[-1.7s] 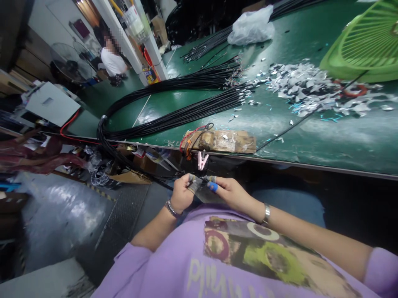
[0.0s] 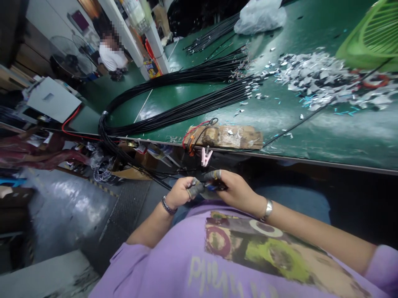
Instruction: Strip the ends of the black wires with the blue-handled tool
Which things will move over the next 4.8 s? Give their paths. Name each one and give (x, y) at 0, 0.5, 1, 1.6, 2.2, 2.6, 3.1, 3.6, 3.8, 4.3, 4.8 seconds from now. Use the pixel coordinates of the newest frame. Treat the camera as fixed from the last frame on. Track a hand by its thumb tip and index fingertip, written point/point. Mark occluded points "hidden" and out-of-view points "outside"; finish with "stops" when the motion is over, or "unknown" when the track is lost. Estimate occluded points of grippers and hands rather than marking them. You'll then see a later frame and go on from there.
small wire-stripping snips: (215, 185) (223, 181) (218, 177) (218, 177) (222, 174) (219, 176) (215, 180) (229, 172) (228, 172) (223, 175) (228, 175)
left hand: (208, 189)/(197, 193) (207, 185)/(197, 189) (212, 194)/(203, 194) (206, 181)/(200, 187) (203, 183)/(204, 185) (195, 173)/(190, 180) (203, 178)/(194, 186) (205, 183)/(209, 175) (204, 184)/(206, 181) (207, 176)/(198, 184) (212, 179)/(205, 185)
right hand: (216, 187)/(208, 184) (217, 186)/(210, 179) (214, 183)/(214, 180) (208, 180)/(208, 180) (210, 175)/(219, 180) (211, 181)/(209, 182) (210, 182)/(212, 186) (217, 175)/(224, 181) (216, 176)/(223, 181) (210, 180)/(212, 176) (210, 179)/(212, 179)

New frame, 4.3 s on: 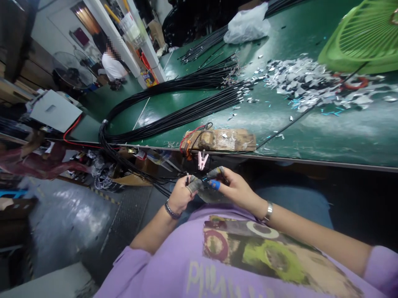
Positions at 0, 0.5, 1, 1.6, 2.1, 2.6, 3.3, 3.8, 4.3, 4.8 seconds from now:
small wire-stripping snips: (220, 178) (224, 178) (222, 177) hidden hidden hidden hidden hidden (221, 189) (217, 183)
left hand: (204, 179)/(197, 188) (209, 183)/(203, 189) (215, 189)/(204, 192) (202, 179)/(197, 187) (201, 178)/(197, 186) (203, 178)/(198, 185) (200, 178)/(197, 185) (203, 180)/(197, 188) (199, 184)/(197, 190) (208, 186)/(202, 193)
right hand: (207, 183)/(210, 180) (207, 183)/(210, 182) (211, 185)/(215, 186) (210, 181)/(211, 180) (210, 184)/(207, 184) (210, 184)/(207, 186) (205, 183)/(204, 187) (205, 185)/(207, 191) (210, 177)/(212, 186) (203, 190)/(209, 190)

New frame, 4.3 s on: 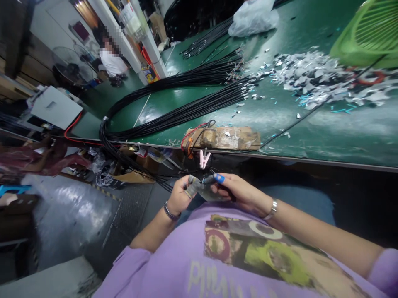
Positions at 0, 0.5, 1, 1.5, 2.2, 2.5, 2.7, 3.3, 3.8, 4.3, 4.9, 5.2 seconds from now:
small wire-stripping snips: (223, 188) (218, 183) (218, 180) (218, 184) (218, 190) (225, 188) (223, 189) (223, 189) (220, 188) (225, 185) (223, 183) hidden
left hand: (200, 183)/(198, 189) (209, 185)/(203, 192) (206, 186)/(203, 193) (206, 183)/(200, 189) (205, 180)/(200, 189) (201, 183)/(201, 187) (203, 187)/(203, 189) (206, 187)/(205, 187) (210, 190)/(204, 191) (207, 186)/(205, 187) (209, 185)/(203, 190) (200, 181)/(198, 186)
right hand: (211, 176)/(213, 185) (204, 189)/(211, 189) (210, 180)/(210, 192) (204, 191)/(208, 186) (214, 190)/(209, 192) (214, 189)/(213, 192) (210, 189)/(213, 191) (213, 188)/(219, 194) (216, 190)/(219, 193) (216, 184)/(219, 189) (214, 183)/(216, 188) (213, 184)/(211, 187)

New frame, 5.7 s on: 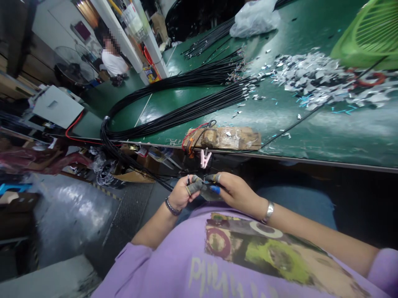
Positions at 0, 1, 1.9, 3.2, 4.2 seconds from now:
small wire-stripping snips: hidden (217, 189) (223, 187) (223, 185) (220, 175)
left hand: (202, 182)/(199, 187) (198, 184)/(195, 189) (211, 186)/(204, 189) (210, 181)/(203, 186) (211, 182)/(211, 186)
right hand: (215, 185)/(214, 190) (218, 185)/(215, 189) (216, 188)/(217, 191) (219, 186)/(218, 186) (224, 178)/(221, 178)

